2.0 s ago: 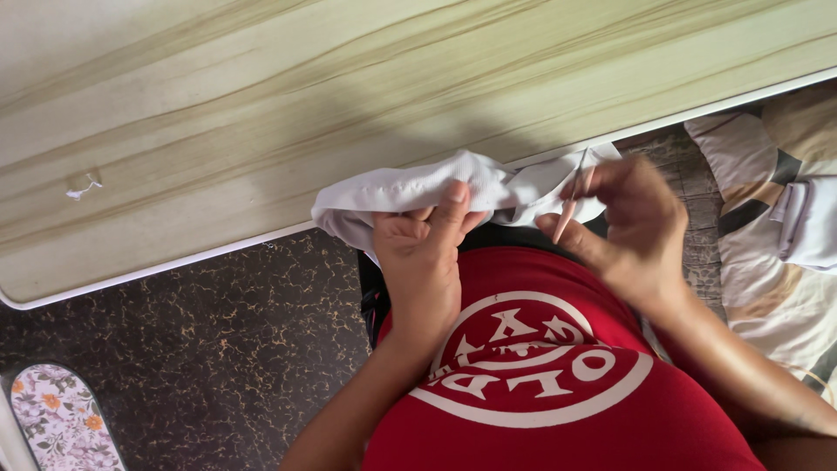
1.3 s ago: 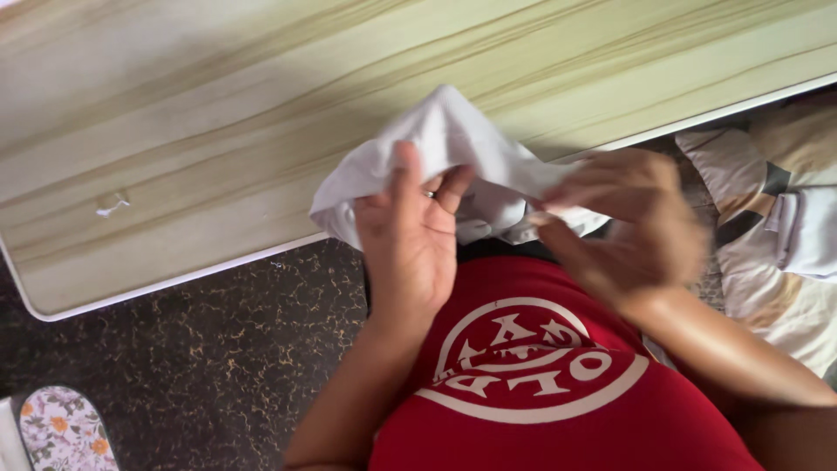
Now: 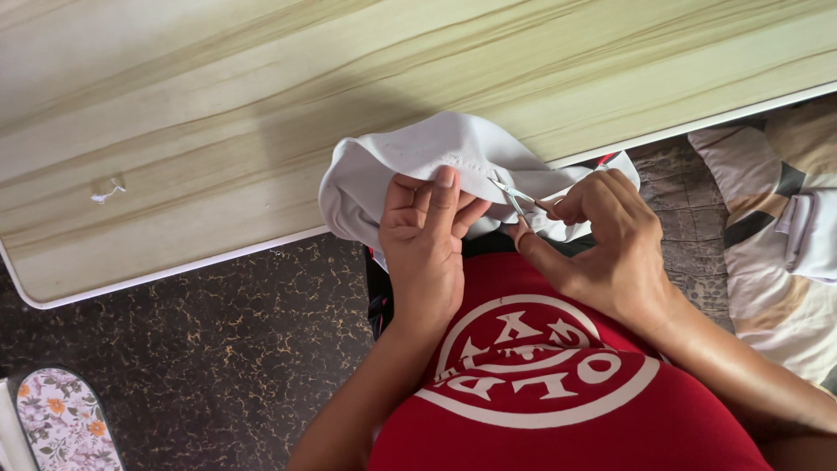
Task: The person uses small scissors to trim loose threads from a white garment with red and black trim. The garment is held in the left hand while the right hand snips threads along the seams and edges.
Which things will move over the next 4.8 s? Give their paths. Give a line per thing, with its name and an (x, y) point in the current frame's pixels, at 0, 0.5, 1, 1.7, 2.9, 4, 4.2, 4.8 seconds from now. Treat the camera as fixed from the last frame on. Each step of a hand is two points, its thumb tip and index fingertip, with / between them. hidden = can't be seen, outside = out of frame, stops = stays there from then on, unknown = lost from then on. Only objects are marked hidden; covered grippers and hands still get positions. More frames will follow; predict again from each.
white garment with red and black trim: (451, 162) (452, 164) (456, 177) (469, 177) (464, 172) (444, 169) stops
small pink-handled scissors: (519, 203) (527, 204) (566, 176) (528, 276) (595, 154) (532, 213) (533, 211) (552, 198)
left hand: (448, 175)/(442, 172) (451, 179)/(450, 176) (396, 184)/(417, 172) (405, 174)/(433, 154) (443, 182)/(437, 150) (460, 178)/(463, 184) stops
right hand: (526, 232)/(563, 217) (541, 217)/(566, 224) (554, 219)/(594, 167) (514, 286)/(537, 272) (595, 190)/(602, 143) (537, 240)/(578, 221) (539, 239)/(581, 221) (558, 223)/(579, 231)

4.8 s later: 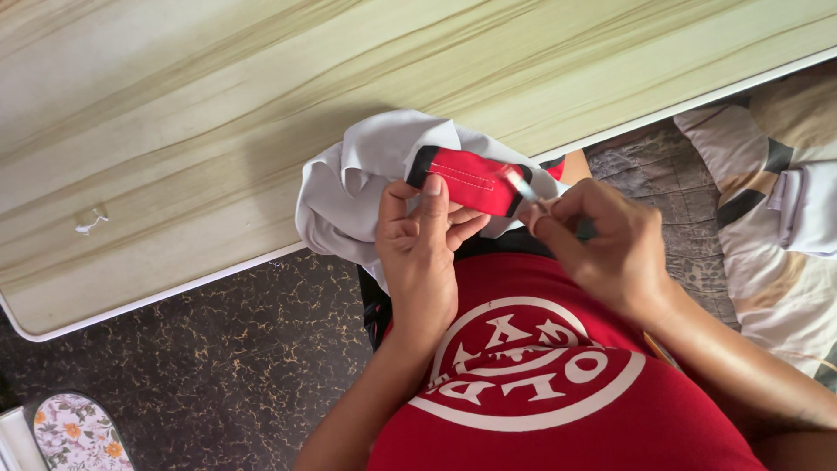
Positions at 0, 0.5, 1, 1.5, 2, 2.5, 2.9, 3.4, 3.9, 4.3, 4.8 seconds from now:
white garment with red and black trim: (412, 177) (412, 178) (412, 179) (407, 180) (407, 180) (409, 183) (460, 170) (443, 178) (461, 182) (526, 173) (502, 182)
small pink-handled scissors: (527, 192) (519, 205) (528, 175) (510, 196) (514, 198) (554, 170) (651, 87) (495, 177) (527, 54) outside (673, 40)
left hand: (432, 182)/(436, 190) (438, 184)/(442, 192) (452, 187)/(464, 188) (452, 191)/(476, 187) (455, 192)/(482, 187) (462, 196)/(466, 187) (428, 210)/(395, 197) (319, 204)/(274, 190) (362, 182)/(362, 177) (405, 215)/(410, 211) (387, 148)/(371, 155)
right hand: (535, 218)/(557, 224) (522, 245)/(563, 226) (526, 211)/(557, 159) (518, 228)/(560, 205) (523, 223)/(556, 205) (538, 211)/(577, 168) (634, 127)/(663, 113) (486, 187)/(523, 141) (527, 79)/(555, 54) (719, 62)/(758, 38) (669, 69)/(701, 44)

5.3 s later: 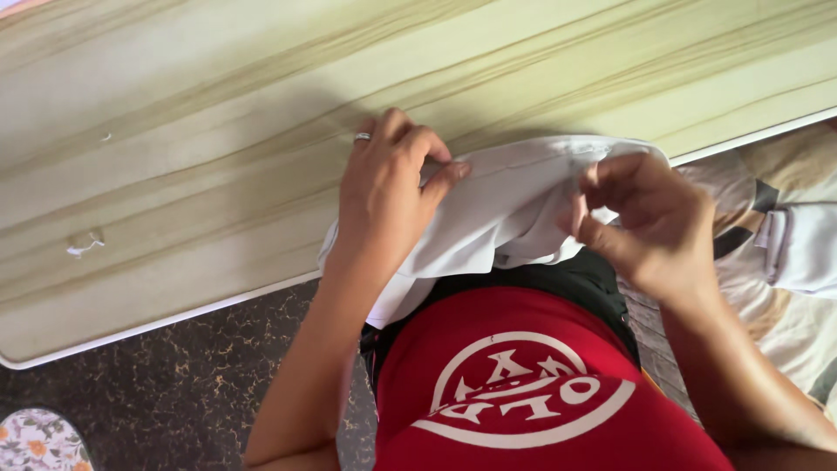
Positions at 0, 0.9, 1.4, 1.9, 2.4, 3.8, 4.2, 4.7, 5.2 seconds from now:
white garment with red and black trim: (497, 209) (518, 190) (497, 217) (502, 214) (518, 191) stops
small pink-handled scissors: (579, 194) (498, 220) (554, 168) (575, 103) (495, 230) (485, 238) stops
left hand: (466, 169)/(439, 159) (459, 190)/(443, 170) (477, 200)/(472, 171) (445, 209)/(448, 192) (444, 214)/(445, 181) (434, 205)/(430, 173) (434, 205)/(428, 174) (435, 206)/(430, 176) (437, 208)/(434, 179)
right hand: (574, 215)/(583, 179) (510, 252)/(537, 241) (539, 206)/(558, 179) (562, 139)/(603, 91) (503, 264)/(531, 238) (489, 272)/(520, 247) (485, 276)/(515, 256) stops

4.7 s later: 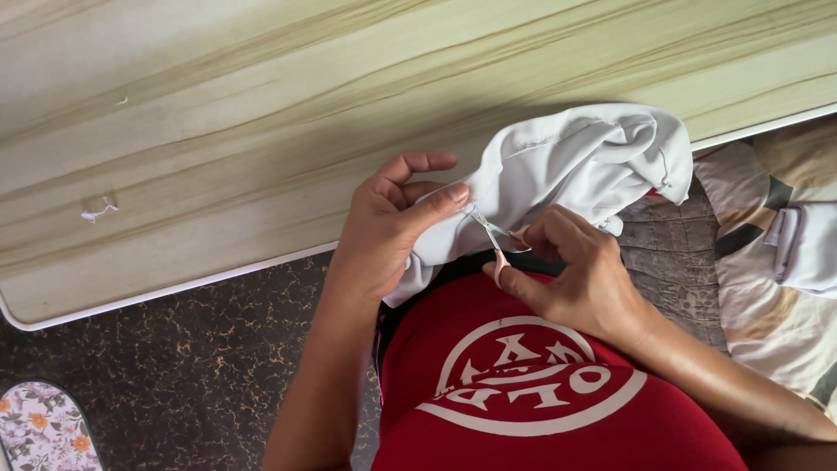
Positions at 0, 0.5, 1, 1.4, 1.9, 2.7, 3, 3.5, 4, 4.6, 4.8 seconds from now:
white garment with red and black trim: (543, 181) (541, 181) (541, 181) (541, 182) (543, 180) (535, 180) (538, 180) (534, 179) (515, 201) (531, 198) (530, 196)
small pink-handled scissors: (494, 234) (498, 229) (498, 227) (497, 232) (498, 227) (508, 237) (526, 208) (506, 213) (498, 171) (484, 149) (483, 151)
left hand: (458, 194)/(452, 163) (460, 196)/(456, 166) (463, 197)/(458, 165) (462, 195)/(456, 164) (468, 199)/(461, 167) (445, 183)/(439, 173) (433, 183)/(433, 160) (427, 168)/(422, 167) (428, 160)/(419, 162) stops
right hand: (499, 271)/(530, 247) (500, 264)/(531, 245) (500, 265)/(534, 244) (500, 266)/(535, 246) (500, 263)/(535, 243) (502, 267)/(530, 252) (524, 245)/(549, 243) (521, 235)/(533, 221) (512, 192)/(529, 155) (518, 172)/(533, 128) (509, 175)/(540, 126)

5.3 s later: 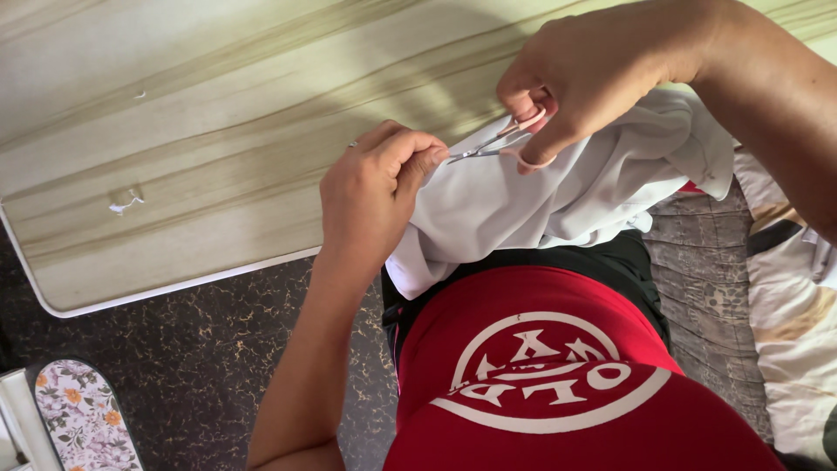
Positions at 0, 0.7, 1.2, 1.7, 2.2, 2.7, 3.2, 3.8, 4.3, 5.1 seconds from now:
white garment with red and black trim: (543, 187) (541, 187) (540, 190) (539, 190) (539, 192) (542, 198) (534, 193) (529, 198) (534, 193) (537, 185)
small pink-handled scissors: (497, 145) (495, 146) (493, 149) (487, 149) (490, 155) (502, 161) (539, 139) (509, 155) (485, 147) (622, 115)
left hand: (446, 148)/(437, 150) (442, 147)/(434, 150) (441, 145)/(433, 148) (437, 148)/(435, 148) (431, 137)/(424, 143) (401, 115)/(399, 129) (468, 188)/(453, 164) (435, 158)/(426, 161) (444, 159)/(432, 159) (419, 246)/(412, 219)
right hand: (524, 169)/(559, 120) (524, 157)/(551, 138) (522, 174)/(559, 133) (517, 174)/(548, 138) (518, 176)/(534, 141) (532, 189)/(531, 135) (569, 164)/(586, 111) (542, 177)/(553, 128) (524, 169)/(525, 109) (612, 140)/(614, 86)

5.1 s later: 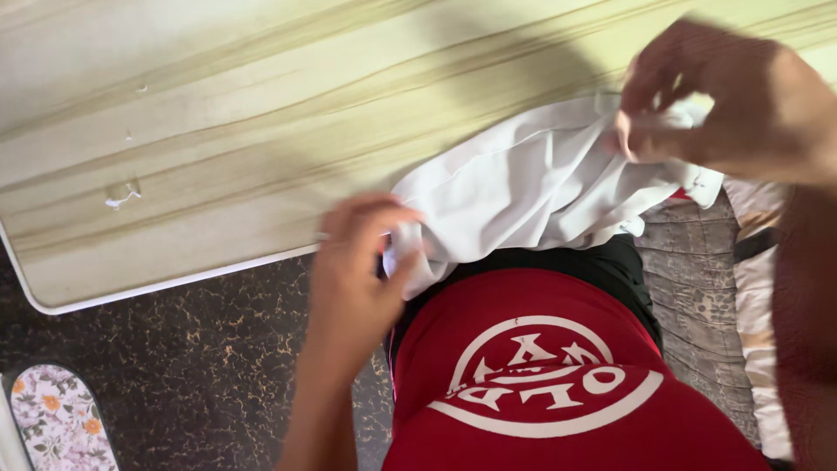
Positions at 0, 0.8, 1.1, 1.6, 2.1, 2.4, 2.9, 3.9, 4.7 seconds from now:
white garment with red and black trim: (536, 186) (544, 198) (548, 200) (551, 193) (529, 215) (549, 212) (528, 194) (556, 194) (547, 195)
small pink-handled scissors: (617, 120) (707, 78) (730, 92) (739, 71) (583, 121) (706, 108) (556, 84) (556, 212) (556, 197)
left hand: (421, 244)/(414, 218) (428, 173)/(419, 163) (433, 176)/(421, 179) (469, 177)/(467, 184) (484, 206)/(475, 213) (470, 236)/(463, 242) (452, 140)/(431, 122) (514, 153)/(501, 152) (509, 145)/(505, 141)
right hand: (607, 144)/(609, 92) (703, 129)/(735, 75) (724, 145)/(744, 100) (698, 113)/(766, 77) (582, 156)/(595, 86) (683, 159)/(707, 83) (573, 109)/(605, 64) (581, 242)/(612, 228) (562, 227)/(598, 203)

